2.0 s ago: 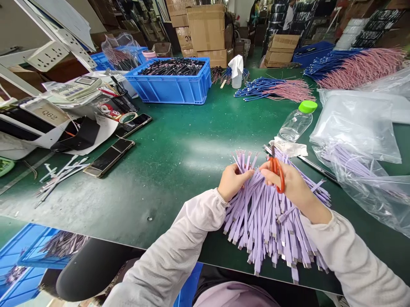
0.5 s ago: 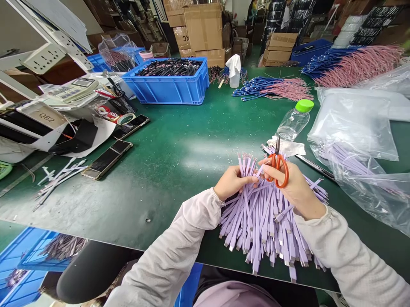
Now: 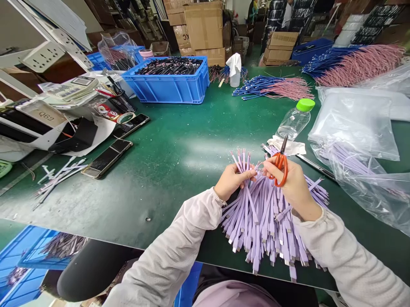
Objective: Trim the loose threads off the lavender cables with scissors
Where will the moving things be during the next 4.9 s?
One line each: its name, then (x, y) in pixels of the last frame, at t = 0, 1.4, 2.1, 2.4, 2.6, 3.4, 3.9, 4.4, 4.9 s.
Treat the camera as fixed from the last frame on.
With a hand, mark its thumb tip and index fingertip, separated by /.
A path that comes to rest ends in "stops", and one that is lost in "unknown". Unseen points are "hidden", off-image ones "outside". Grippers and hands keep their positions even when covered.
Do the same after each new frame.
orange-handled scissors: (281, 162) (263, 180) (273, 171) (267, 172) (269, 170) (277, 167) (276, 168) (274, 168) (271, 164)
left hand: (260, 170)/(256, 172) (251, 160)/(251, 164) (254, 169)/(252, 168) (257, 171)/(253, 171) (257, 171)/(252, 171) (256, 171)/(255, 170) (256, 170)/(250, 170) (257, 171)/(250, 171) (253, 168)/(246, 169)
right hand: (263, 163)/(264, 166) (253, 181)/(264, 193) (264, 170)/(259, 158) (263, 174)/(254, 163) (265, 173)/(257, 164) (269, 167)/(264, 156) (269, 167)/(264, 160) (268, 166)/(264, 156) (276, 167)/(273, 161)

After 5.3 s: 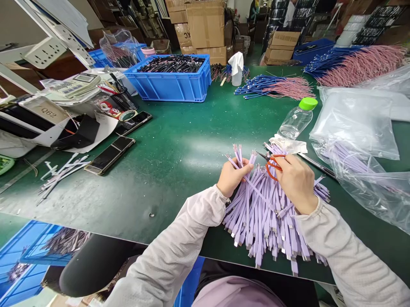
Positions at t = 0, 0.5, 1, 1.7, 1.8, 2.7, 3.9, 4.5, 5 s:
orange-handled scissors: (272, 163) (272, 166) (276, 165) (268, 173) (270, 173) (271, 171) (270, 166) (269, 170) (280, 164)
left hand: (255, 166)/(249, 166) (257, 167)/(250, 167) (249, 161)/(247, 158) (257, 171)/(254, 169) (257, 170)/(254, 168) (257, 167)/(254, 166) (255, 163)/(252, 164) (255, 165)/(253, 167) (255, 162)/(257, 164)
right hand: (277, 164)/(274, 160) (268, 165)/(261, 158) (267, 163)/(273, 168) (263, 170)/(257, 165) (263, 169)/(259, 169) (265, 166)/(259, 161) (276, 168)/(271, 162) (278, 169)/(270, 166) (271, 160)/(267, 148)

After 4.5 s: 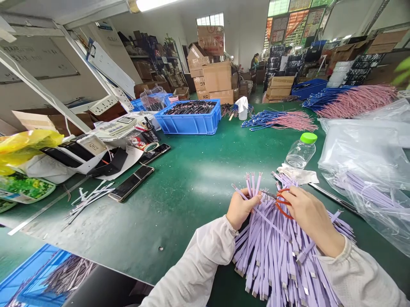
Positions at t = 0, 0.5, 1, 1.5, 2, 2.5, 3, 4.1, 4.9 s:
orange-handled scissors: (281, 201) (290, 195) (293, 194) (290, 193) (288, 194) (290, 194) (285, 201) (285, 204) (290, 199)
small bunch of lavender cables: (252, 197) (255, 198) (257, 199) (257, 199) (259, 200) (259, 203) (255, 199) stops
right hand: (290, 200)/(281, 197) (280, 192)/(275, 178) (282, 190)/(276, 182) (282, 189)/(276, 177) (282, 188)/(273, 182) (276, 190)/(274, 188) (277, 204)/(279, 199) (283, 206)/(282, 208) (286, 199)/(285, 202)

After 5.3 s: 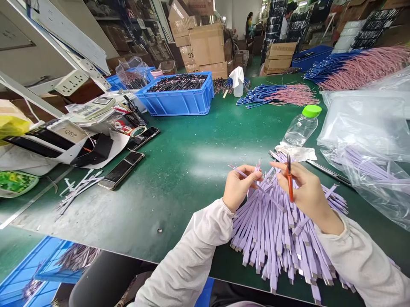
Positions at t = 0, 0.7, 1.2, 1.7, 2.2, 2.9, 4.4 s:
orange-handled scissors: (290, 177) (284, 182) (281, 187) (274, 191) (275, 189) (271, 191) (282, 183)
left hand: (263, 173)/(261, 174) (264, 171)/(262, 175) (258, 170)/(259, 167) (257, 171)/(259, 168) (257, 171)/(259, 166) (257, 171)/(258, 166) (260, 172)/(261, 174)
right hand: (277, 176)/(271, 164) (280, 178)/(268, 169) (269, 187)/(269, 195) (261, 194)/(272, 204) (261, 190)/(265, 201) (258, 191)/(261, 203) (280, 184)/(283, 191)

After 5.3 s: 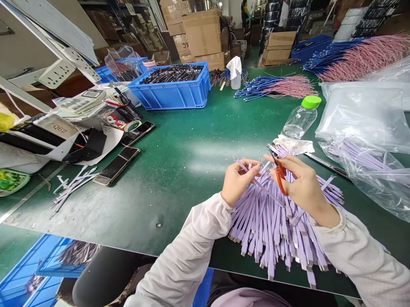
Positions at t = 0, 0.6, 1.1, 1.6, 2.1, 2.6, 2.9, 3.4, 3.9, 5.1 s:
left hand: (262, 166)/(259, 167) (261, 167)/(260, 167) (255, 162)/(256, 161) (255, 162)/(258, 163) (254, 163)/(258, 161) (255, 162)/(256, 162) (253, 162)/(257, 162) (255, 162)/(260, 170) (257, 164)/(263, 167) (260, 166)/(259, 165)
right hand: (275, 171)/(266, 163) (276, 170)/(267, 164) (279, 170)/(274, 162) (279, 166)/(275, 158) (278, 165)/(278, 162) (279, 164)/(279, 162) (281, 165)/(277, 155) (279, 166)/(275, 157) (280, 165)/(274, 157) (274, 170)/(266, 161)

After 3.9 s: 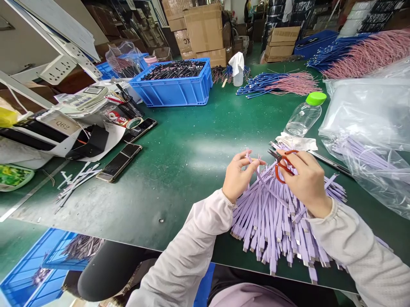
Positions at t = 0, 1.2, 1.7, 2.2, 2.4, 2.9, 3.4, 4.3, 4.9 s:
orange-handled scissors: (282, 162) (284, 169) (283, 168) (279, 165) (278, 166) (277, 166) (279, 165) (277, 166) (358, 203)
small bunch of lavender cables: (250, 165) (252, 171) (251, 172) stops
left hand: (259, 161)/(265, 164) (263, 162)/(262, 162) (262, 162)/(259, 164) (260, 161)/(259, 165) (260, 161)/(259, 165) (259, 162)/(259, 166) (261, 161)/(261, 166) (258, 160)/(262, 162) (257, 159)/(249, 157)
right hand: (283, 162)/(277, 153) (277, 167)/(269, 158) (281, 166)/(274, 161) (281, 165)/(277, 160) (281, 166)/(277, 160) (279, 166)/(275, 162) (283, 166)/(277, 160) (281, 167)/(274, 161) unknown

